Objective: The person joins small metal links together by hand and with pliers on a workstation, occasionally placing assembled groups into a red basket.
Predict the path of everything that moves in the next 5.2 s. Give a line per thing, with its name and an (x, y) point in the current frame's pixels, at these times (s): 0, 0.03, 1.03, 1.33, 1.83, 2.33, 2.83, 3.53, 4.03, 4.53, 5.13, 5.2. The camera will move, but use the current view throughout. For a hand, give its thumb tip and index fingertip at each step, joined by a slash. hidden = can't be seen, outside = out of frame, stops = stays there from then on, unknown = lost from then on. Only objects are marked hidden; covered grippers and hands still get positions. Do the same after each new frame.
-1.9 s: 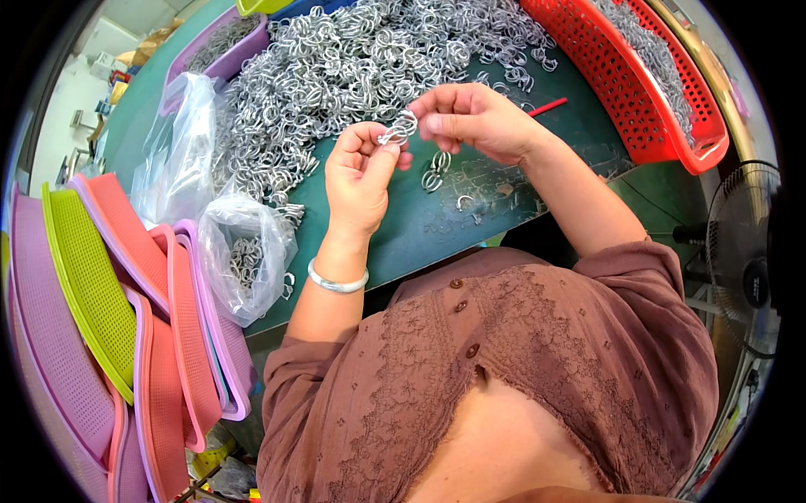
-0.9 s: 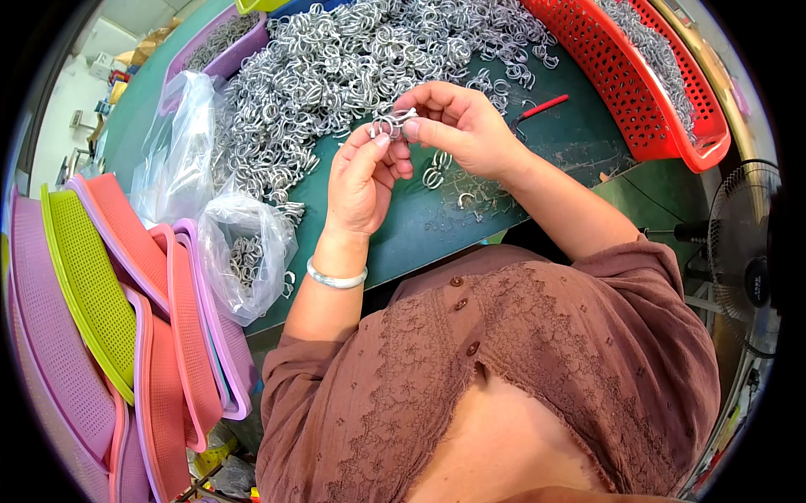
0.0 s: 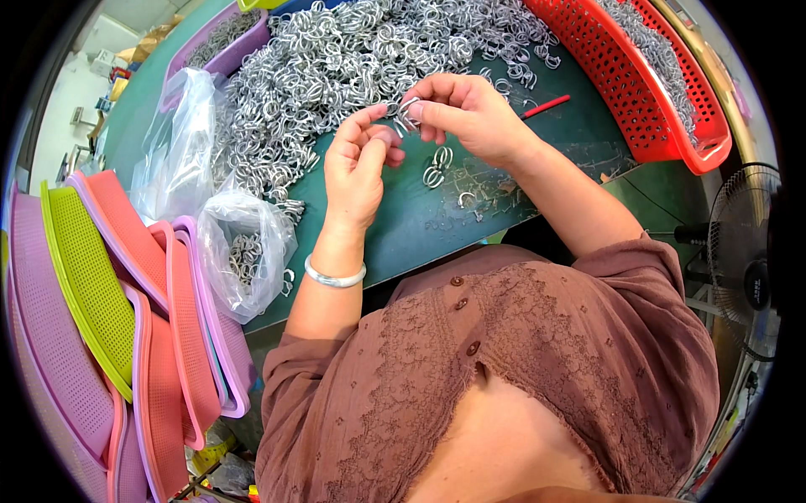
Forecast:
small bunch of silver metal links: (404, 116) (404, 116) (385, 130) (388, 130) (391, 130) (390, 149) (404, 147) (399, 154) (390, 165) (386, 162) hidden hidden
left hand: (384, 132)/(395, 119) (385, 132)/(394, 119) (379, 132)/(387, 118) (380, 132)/(390, 123) (380, 132)/(390, 129) (383, 146)/(398, 130) (393, 139)/(407, 139) (390, 137)/(406, 150) (392, 133)/(404, 144) (391, 133)/(397, 137) (428, 183)/(420, 174) (426, 181)/(419, 173)
right hand: (415, 108)/(407, 108) (415, 108)/(406, 109) (422, 136)/(413, 135) (423, 129)/(414, 129) (424, 127)/(412, 119) (428, 132)/(412, 111) (423, 142)/(402, 92) (418, 147)/(403, 119) (212, 16)/(225, 24) (416, 118)/(402, 107) (459, 163)/(453, 150) (458, 161)/(454, 150)

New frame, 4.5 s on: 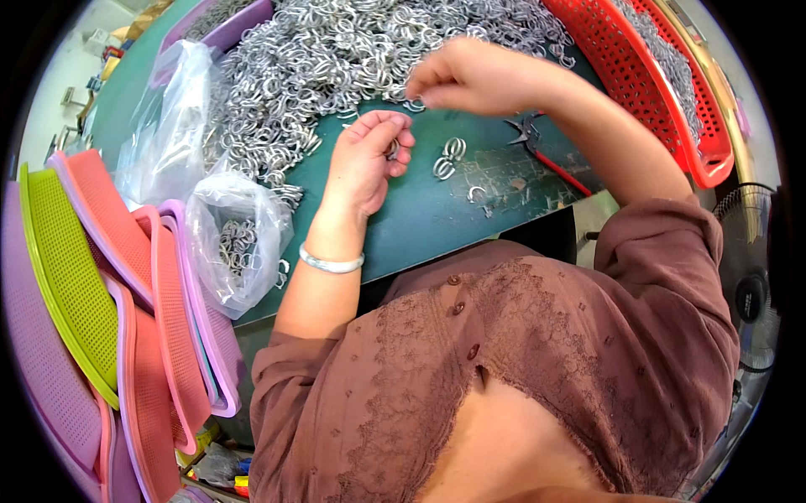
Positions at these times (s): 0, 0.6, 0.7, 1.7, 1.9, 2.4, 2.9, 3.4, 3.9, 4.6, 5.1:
short chain of silver metal links: (448, 158) (447, 153) (446, 153) (438, 136) (440, 135) (440, 136) (493, 132) (565, 125) (613, 126) hidden hidden
left hand: (401, 119)/(407, 124) (434, 175)/(425, 165) (432, 172)/(425, 163) (423, 136)/(421, 130) (424, 140)/(422, 132) (424, 138)/(423, 129) (455, 134)/(459, 120) (519, 120)/(523, 113) (565, 112)/(573, 110) (691, 93)/(685, 84) (452, 33)/(456, 30)
right hand: (430, 105)/(415, 93) (468, 156)/(464, 142) (468, 154)/(464, 143) (456, 148)/(450, 138) (455, 148)/(447, 136) (446, 145)/(443, 134) (489, 140)/(483, 124) (550, 134)/(547, 121) (595, 135)/(597, 127) (713, 115)/(722, 97) (592, 82)/(586, 53)

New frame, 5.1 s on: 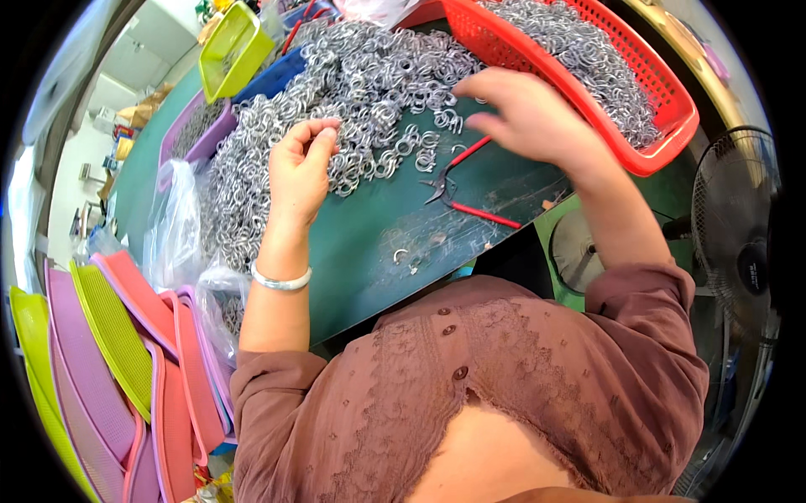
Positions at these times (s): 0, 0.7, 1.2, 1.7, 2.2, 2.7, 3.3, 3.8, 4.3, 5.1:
small cluster of silver metal links: (422, 147) (398, 159) (366, 178) (364, 183) (352, 182) (349, 189) (347, 191) (345, 193) (357, 183) (353, 198)
left hand: (335, 132)/(341, 125) (362, 191)/(368, 185) (367, 187)/(369, 186) (360, 198)/(363, 196) (340, 193)/(338, 187) (348, 198)/(342, 186) (335, 192)/(348, 195) (337, 193)/(348, 199) (319, 182)/(353, 192) (305, 183)/(363, 176)
right hand: (479, 116)/(466, 88) (419, 142)/(410, 134) (386, 168)/(379, 159) (383, 177)/(380, 170) (376, 187)/(375, 177) (373, 193)/(372, 186) (366, 186)/(364, 180) (357, 182)/(351, 174) (368, 162)/(357, 164) (362, 209)/(360, 198)

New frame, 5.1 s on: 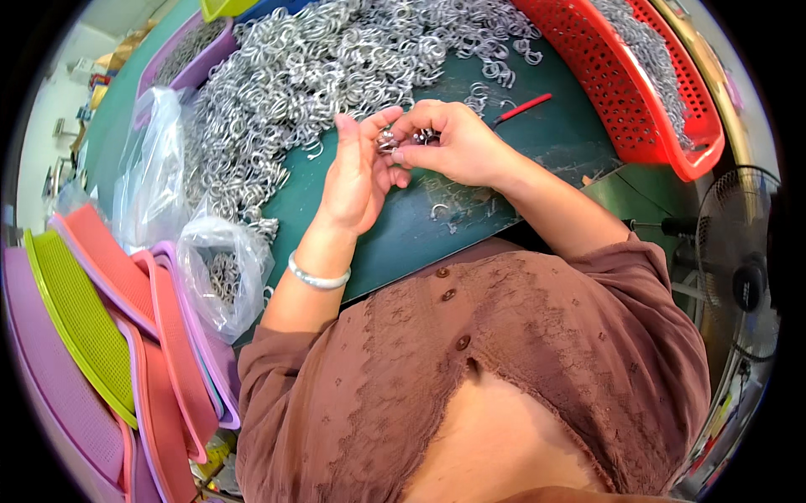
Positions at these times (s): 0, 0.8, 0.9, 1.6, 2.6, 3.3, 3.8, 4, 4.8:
tangled cluster of silver metal links: hidden (470, 97) (471, 99) (425, 116) (405, 130) (405, 124) (400, 130) (400, 128) (408, 130)
left hand: (338, 112)/(405, 114) (457, 118)/(469, 105) (458, 113)/(467, 100) (407, 127)/(423, 105) (400, 139)/(397, 112) (385, 128)/(398, 111) (398, 138)/(403, 110) (399, 139)/(402, 110) (413, 147)/(401, 122)
right hand: (407, 152)/(403, 139) (613, 56)/(615, 29) (578, 68)/(574, 41) (480, 102)/(484, 88) (442, 121)/(422, 117) (449, 107)/(431, 114) (421, 136)/(415, 126) (424, 134)/(421, 123) (429, 133)/(424, 122)

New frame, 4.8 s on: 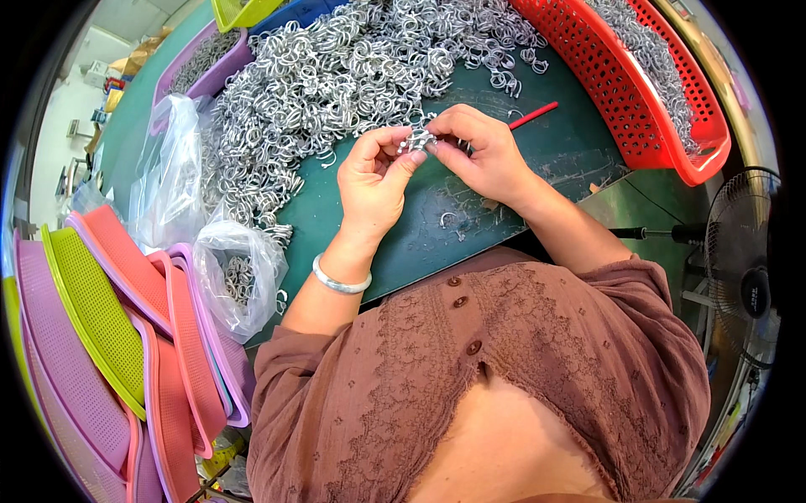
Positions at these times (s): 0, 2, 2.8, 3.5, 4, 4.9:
left hand: (424, 156)/(411, 132) (427, 156)/(427, 146) (430, 162)/(415, 143) (403, 146)/(418, 142) (403, 145)/(420, 142) (420, 153)/(419, 126)

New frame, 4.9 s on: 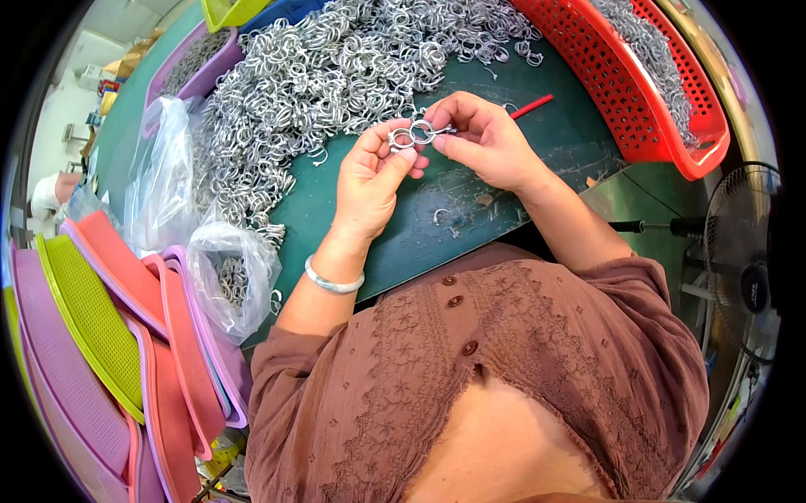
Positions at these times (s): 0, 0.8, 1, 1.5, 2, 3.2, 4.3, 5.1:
tangled cluster of silver metal links: (414, 135) (415, 143) (420, 147) (598, 36) hidden hidden hidden hidden
bunch of silver metal rings: (529, 53) (529, 53) (529, 53) (529, 53) (530, 48) (420, 143) (416, 147) (413, 153)
left hand: (411, 150)/(410, 122) (421, 158)/(410, 122) (423, 163)/(416, 125) (429, 175)/(427, 136) (424, 171)/(425, 147) (419, 155)/(417, 129) (417, 156)/(405, 122) (419, 160)/(406, 129)
right hand: (439, 139)/(431, 126) (433, 153)/(416, 126) (438, 151)/(422, 124) (622, 55)/(616, 23) (534, 58)/(534, 42) (438, 154)/(424, 111) (446, 143)/(437, 129) (433, 151)/(428, 140)

